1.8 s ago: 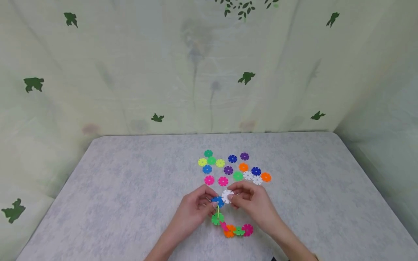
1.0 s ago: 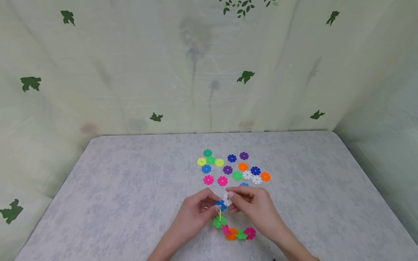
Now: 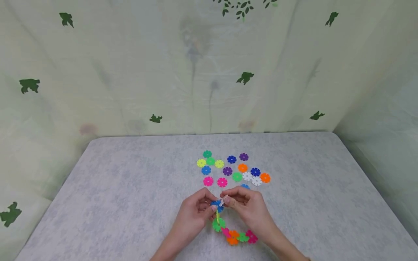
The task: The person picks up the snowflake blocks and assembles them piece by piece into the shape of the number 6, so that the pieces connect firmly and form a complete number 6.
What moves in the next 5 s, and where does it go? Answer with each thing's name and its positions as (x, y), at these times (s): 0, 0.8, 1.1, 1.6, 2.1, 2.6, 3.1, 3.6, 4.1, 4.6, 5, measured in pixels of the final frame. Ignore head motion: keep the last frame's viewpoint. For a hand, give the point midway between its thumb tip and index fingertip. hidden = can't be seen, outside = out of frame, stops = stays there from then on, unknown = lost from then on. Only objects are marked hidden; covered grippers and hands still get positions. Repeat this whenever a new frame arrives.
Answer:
multicolored snowflake block chain: (226, 232) (227, 234) (225, 233) (227, 228) (223, 228) (225, 232) (224, 224) (215, 220) stops
white snowflake block: (221, 203) (219, 203) (219, 203) (223, 198) (222, 201) (222, 203) (213, 194) (208, 191) (208, 191) (208, 193) (210, 194)
orange snowflake block: (265, 178) (265, 178) (265, 178) (265, 178) (265, 178) (265, 178) (265, 178) (265, 177) (265, 177) (266, 180) (258, 186)
left hand: (211, 204) (211, 204) (210, 203) (214, 200) (213, 204) (214, 204) (206, 196) (200, 193) (199, 194) (199, 196) (200, 197)
right hand: (217, 196) (216, 195) (216, 196) (218, 193) (216, 196) (217, 196) (228, 190) (246, 181) (259, 177) (259, 179) (250, 184)

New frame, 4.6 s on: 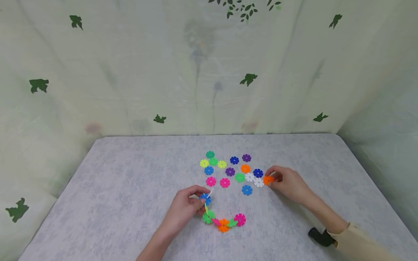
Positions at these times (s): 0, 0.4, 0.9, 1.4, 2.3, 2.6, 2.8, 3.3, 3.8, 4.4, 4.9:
multicolored snowflake block chain: (216, 223) (217, 223) (219, 225) (223, 227) (222, 233) stops
white snowflake block: (211, 193) (213, 194) (218, 195) (221, 201) (218, 205) (215, 208) (213, 209) (210, 207) stops
orange snowflake block: (268, 181) (260, 186) (241, 187) (229, 193) (223, 197) (220, 199) (218, 199) (211, 199) stops
left hand: (202, 196) (203, 197) (208, 198) (213, 202) (211, 198) (213, 196) (212, 197) (206, 197) stops
right hand: (261, 180) (253, 184) (235, 185) (224, 192) (219, 194) (217, 196) (216, 196) (231, 192) (251, 186) (251, 182) (251, 186)

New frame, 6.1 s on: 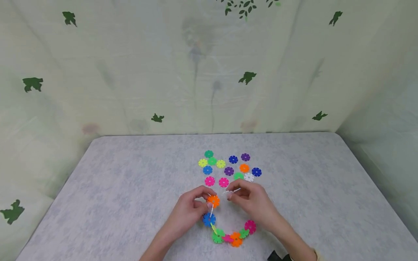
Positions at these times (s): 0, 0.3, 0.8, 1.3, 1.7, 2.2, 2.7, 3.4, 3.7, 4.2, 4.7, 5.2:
multicolored snowflake block chain: (227, 239) (227, 243) (226, 250) (227, 245) stops
white snowflake block: (227, 191) (222, 197) (220, 204) (221, 202) stops
white snowflake block: (249, 177) (249, 177) (249, 177) (249, 177) (249, 177) (249, 177) (249, 177) (249, 178) (248, 180) (249, 182) (252, 187) (242, 191)
right hand: (221, 194) (218, 198) (217, 203) (217, 201) (220, 196) (234, 184) (247, 178) (244, 179) (243, 180) (242, 183) (244, 187) (234, 190)

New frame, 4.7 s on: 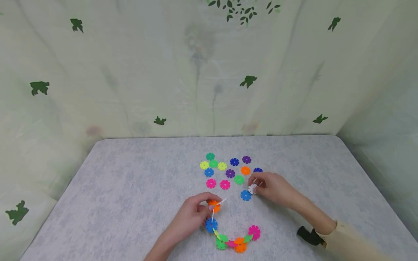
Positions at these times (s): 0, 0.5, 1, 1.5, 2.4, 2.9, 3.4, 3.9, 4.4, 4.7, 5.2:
white snowflake block: (212, 216) (213, 216) (213, 215) (213, 216) (211, 228) (210, 231) (211, 230) (212, 230) (212, 230) stops
orange snowflake block: (214, 207) (214, 206) (215, 206) (215, 208) (211, 219) (209, 221) stops
white snowflake block: (222, 201) (223, 200) (222, 201) (221, 205) (214, 211) (211, 211) (211, 211) (211, 212) (212, 212) stops
white snowflake block: (253, 188) (243, 193) (232, 196) (229, 200) (219, 203) (215, 203) (214, 203) (215, 202) (216, 203) stops
light blue snowflake block: (246, 195) (246, 195) (246, 195) (246, 195) (246, 195) (246, 195) (247, 195) (246, 197) (237, 196) (231, 196) (226, 201)
right hand: (246, 189) (235, 192) (225, 195) (222, 198) (219, 199) (234, 191) (239, 196) (239, 196) (230, 195) (224, 198) (221, 201)

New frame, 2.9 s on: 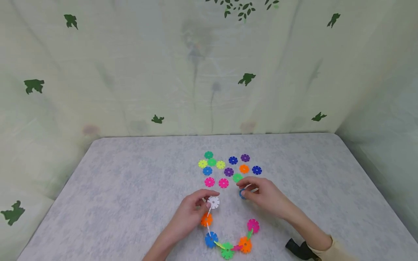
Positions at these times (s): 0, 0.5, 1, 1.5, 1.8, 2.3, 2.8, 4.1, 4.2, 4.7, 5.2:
light blue snowflake block: (244, 194) (245, 194) (245, 195) (235, 195) (228, 195) (224, 200) (221, 202) (219, 200) stops
dark blue snowflake block: (257, 170) (257, 170) (257, 170) (257, 170) (257, 170) (257, 170) (257, 170) (257, 170) (256, 169) (257, 173) (251, 177)
right hand: (233, 190) (238, 194) (237, 195) (228, 194) (222, 197) (220, 199) (219, 203) (248, 170) (249, 169) (250, 173) (243, 177)

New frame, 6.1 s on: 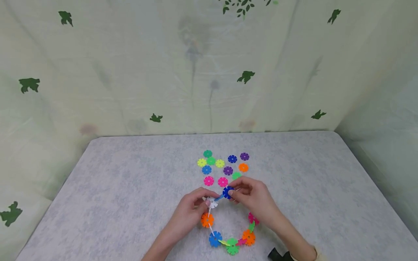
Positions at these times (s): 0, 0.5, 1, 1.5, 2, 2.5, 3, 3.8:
white snowflake block: (211, 230) (211, 231) (219, 245) (218, 247) stops
orange snowflake block: (207, 220) (207, 222) (211, 238) (210, 242) stops
white snowflake block: (209, 211) (209, 212) (210, 228) (208, 232) stops
white snowflake block: (212, 202) (211, 204) (210, 218) (206, 222) stops
light blue snowflake block: (219, 198) (217, 199) (213, 211) (209, 213) stops
dark blue snowflake block: (229, 193) (226, 194) (219, 202) (214, 204) stops
orange snowflake block: (244, 167) (244, 167) (244, 167) (244, 167) (244, 167) (243, 167) (245, 169) (242, 179)
right hand: (223, 190) (220, 193) (213, 200) (221, 192) (235, 175) (237, 168) (238, 168) (236, 179)

